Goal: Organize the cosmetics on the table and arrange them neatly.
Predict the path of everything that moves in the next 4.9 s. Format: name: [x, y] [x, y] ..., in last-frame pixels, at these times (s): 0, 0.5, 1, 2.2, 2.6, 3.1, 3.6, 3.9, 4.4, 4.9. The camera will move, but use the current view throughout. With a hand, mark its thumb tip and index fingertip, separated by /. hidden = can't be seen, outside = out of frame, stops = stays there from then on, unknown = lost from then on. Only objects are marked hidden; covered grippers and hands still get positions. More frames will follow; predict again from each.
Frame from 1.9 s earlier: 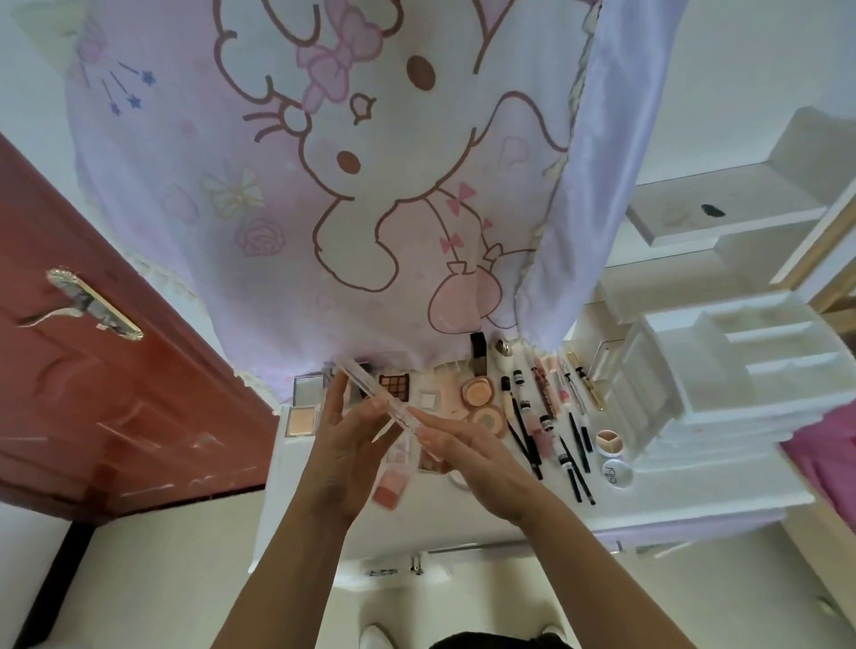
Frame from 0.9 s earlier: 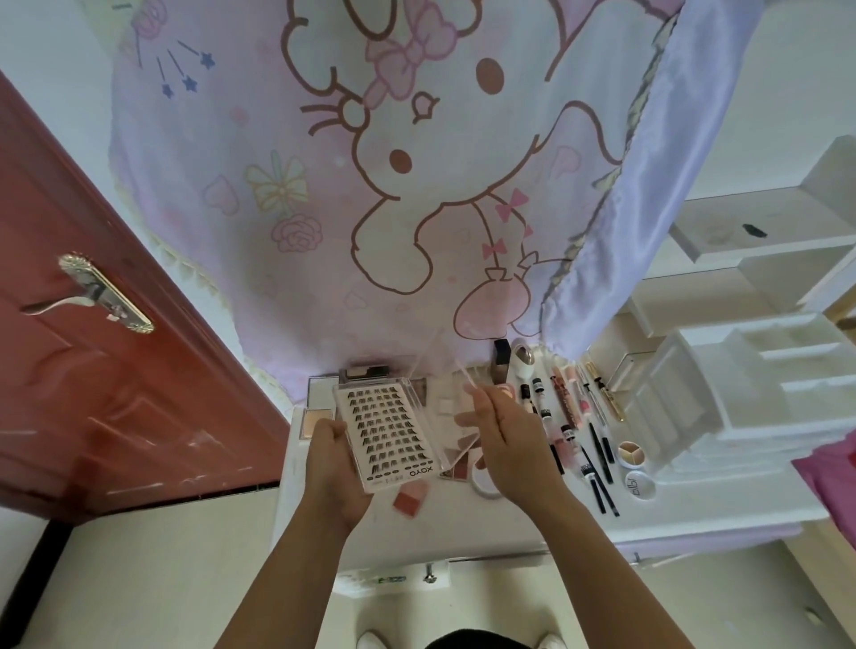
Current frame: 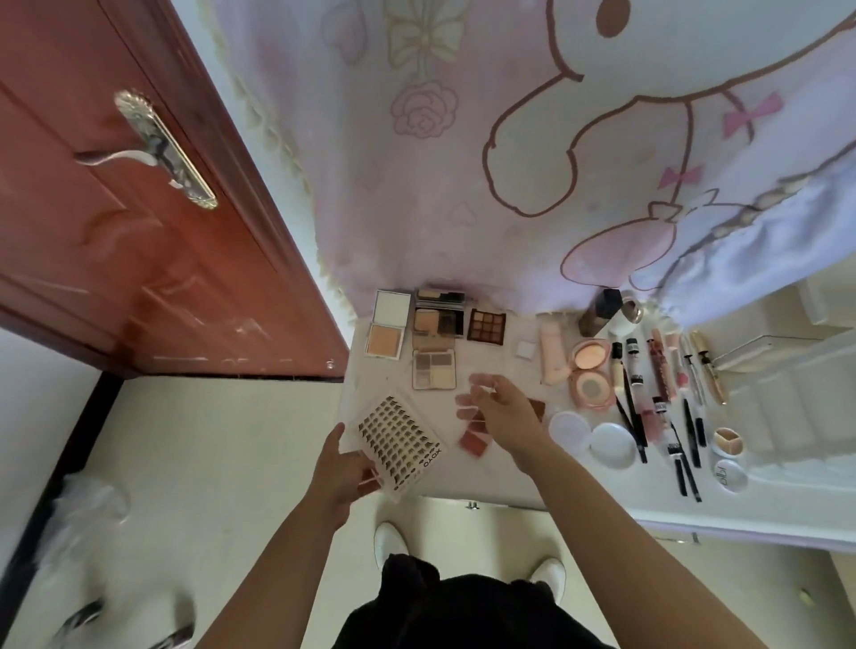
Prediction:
clear false eyelash case: [399, 442] [370, 451] [365, 455] [352, 448] stops
foundation pump bottle: [594, 320] [594, 320] [594, 320] [594, 320] [579, 338] [552, 333] [507, 343] [506, 343] [491, 347] [494, 356]
black square bottle cap: [607, 301] [607, 301] [607, 301] [607, 301] [597, 319] [597, 320] [545, 342] [539, 339] [518, 337] [554, 348]
left hand: [375, 466]/[348, 426] [334, 422]/[346, 419] [326, 431]/[329, 424] [513, 403]/[504, 367] [520, 410]/[504, 380] [551, 276]/[556, 298] [501, 289]/[510, 309] [490, 288]/[486, 323] [484, 297]/[480, 330] [472, 300]/[472, 339]
right hand: [478, 387]/[470, 383] [411, 383]/[412, 382] [408, 433]/[410, 426] [587, 336]/[615, 314] [590, 321]/[597, 315] [614, 307]/[601, 312] [565, 313]/[563, 335] [560, 314]/[542, 336] [540, 294]/[515, 324] [572, 323]/[561, 336]

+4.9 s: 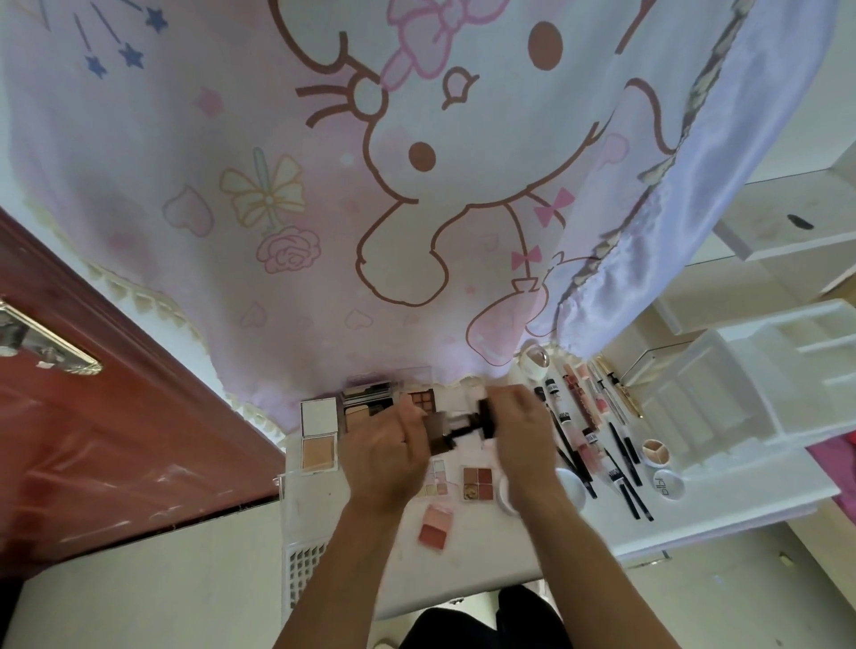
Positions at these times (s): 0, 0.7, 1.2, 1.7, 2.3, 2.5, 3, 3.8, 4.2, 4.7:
foundation pump bottle: [433, 434] [364, 476] [378, 500] [390, 504] [395, 503] [386, 501] [383, 502] [378, 504] [387, 504] [387, 504]
black square bottle cap: [487, 418] [498, 442] [477, 504] [466, 488] [416, 433] [404, 432] [412, 430] [405, 436] [397, 451] [397, 451]
left hand: [395, 393]/[406, 427] [353, 454]/[368, 463] [395, 506]/[383, 486] [402, 513]/[396, 488] [401, 510]/[393, 482] [382, 515]/[376, 488] [391, 509]/[382, 483] [386, 513]/[377, 487] [359, 533]/[352, 492] [471, 424]/[458, 402]
right hand: [496, 388]/[489, 405] [502, 418]/[491, 444] [470, 503]/[487, 497] [457, 497]/[461, 479] [421, 434]/[410, 423] [412, 433]/[398, 420] [411, 435]/[410, 419] [397, 444]/[402, 428] [423, 441]/[430, 425] [537, 380]/[548, 361]

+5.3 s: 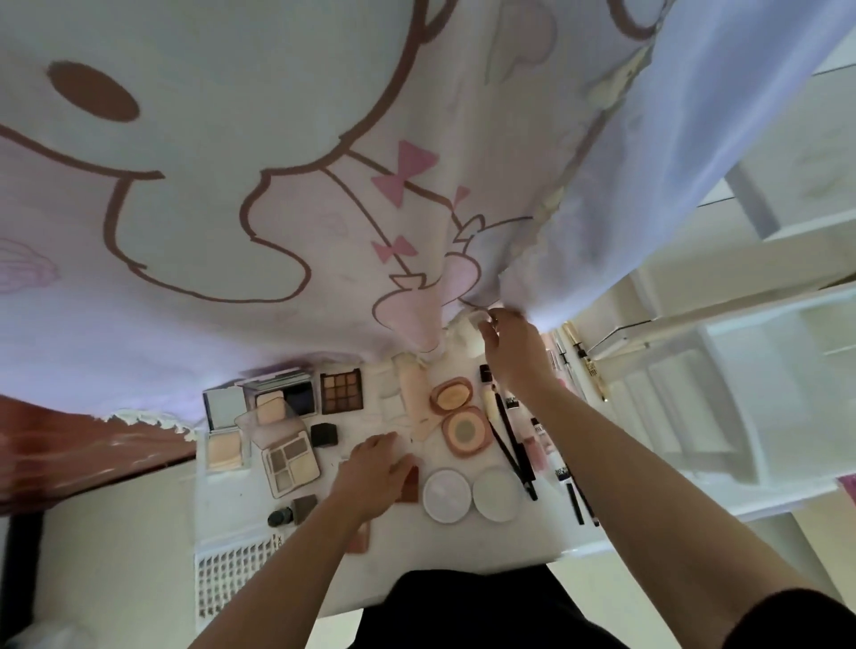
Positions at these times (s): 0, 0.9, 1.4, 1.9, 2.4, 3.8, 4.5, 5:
cream-white squeeze bottle: [472, 333] [210, 537] [193, 586] [283, 598] [295, 585] [264, 519] [328, 591] [349, 558]
shiny rounded bottle cap: [487, 322] [249, 550] [227, 611] outside outside [443, 547] [427, 563] [418, 544]
left hand: [409, 452]/[394, 431] [186, 452]/[240, 472] [104, 525]/[189, 526] [228, 511]/[291, 513] [230, 524]/[284, 544] [290, 547]/[291, 488] [339, 593]/[338, 576] [362, 572]/[349, 529]
right hand: [486, 320]/[489, 320] [229, 536]/[261, 527] [253, 541]/[209, 528] [340, 616]/[320, 562] [388, 624]/[351, 589] [440, 544]/[452, 473] [419, 558]/[425, 538] [415, 546]/[421, 518]

